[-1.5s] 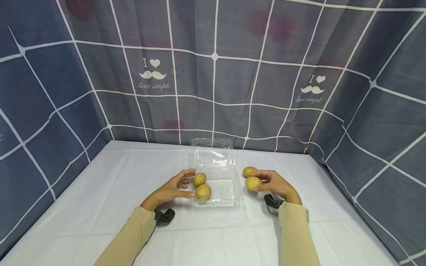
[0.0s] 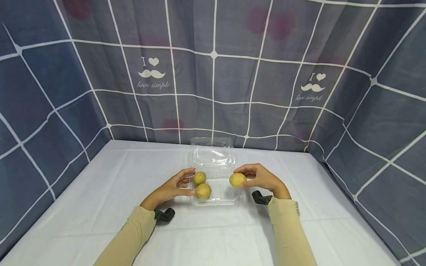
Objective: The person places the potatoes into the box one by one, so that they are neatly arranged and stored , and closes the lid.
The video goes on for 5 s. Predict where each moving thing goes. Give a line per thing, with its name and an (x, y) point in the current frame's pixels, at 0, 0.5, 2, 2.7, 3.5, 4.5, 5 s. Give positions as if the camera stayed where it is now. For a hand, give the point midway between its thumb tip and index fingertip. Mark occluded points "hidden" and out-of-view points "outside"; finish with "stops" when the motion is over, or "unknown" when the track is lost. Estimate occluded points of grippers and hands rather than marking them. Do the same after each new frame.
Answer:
rounded yellow potato: (238, 180) (232, 181) (219, 189) (219, 191) stops
right hand: (236, 181) (230, 183) (217, 190) (218, 193) (217, 194) (217, 185) (220, 179)

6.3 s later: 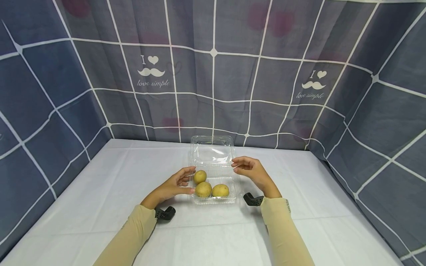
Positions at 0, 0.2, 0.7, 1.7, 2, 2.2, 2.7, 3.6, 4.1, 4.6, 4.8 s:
oblong yellow potato: (252, 169) (252, 169) (252, 169) (252, 169) (252, 169) (251, 170) (251, 170) (252, 169) (251, 165) (248, 163) (247, 162)
right hand: (233, 167) (236, 166) (244, 160) (254, 164) (253, 166) (252, 168) (252, 170) (252, 169) (252, 165) (248, 163) (247, 162)

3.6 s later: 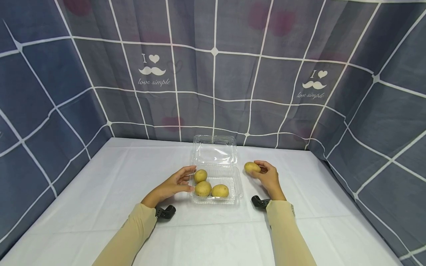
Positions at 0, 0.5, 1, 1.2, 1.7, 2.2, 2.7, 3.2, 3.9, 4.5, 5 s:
oblong yellow potato: (252, 168) (252, 164) (249, 163) (248, 162) (243, 164) (239, 166) (235, 168) (230, 169) (225, 173) (221, 176) (218, 177)
right hand: (252, 168) (252, 165) (249, 162) (247, 162) (243, 164) (238, 166) (233, 168) (228, 169) (223, 173) (219, 177) (216, 178)

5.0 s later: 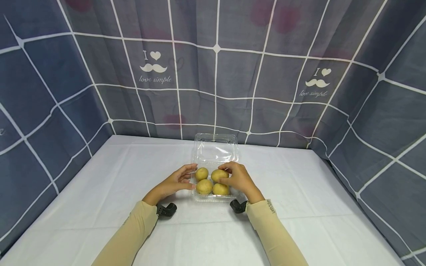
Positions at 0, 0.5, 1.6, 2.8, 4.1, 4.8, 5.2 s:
right hand: (217, 176) (215, 176) (218, 175) (227, 168) (242, 166) (238, 171) (237, 171)

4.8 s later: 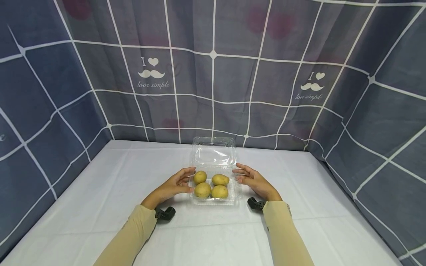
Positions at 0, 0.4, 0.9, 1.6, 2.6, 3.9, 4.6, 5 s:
clear plastic box with hinged lid: (215, 172) (215, 172) (215, 170) (215, 170) (216, 173) (216, 179) (216, 182) (216, 183)

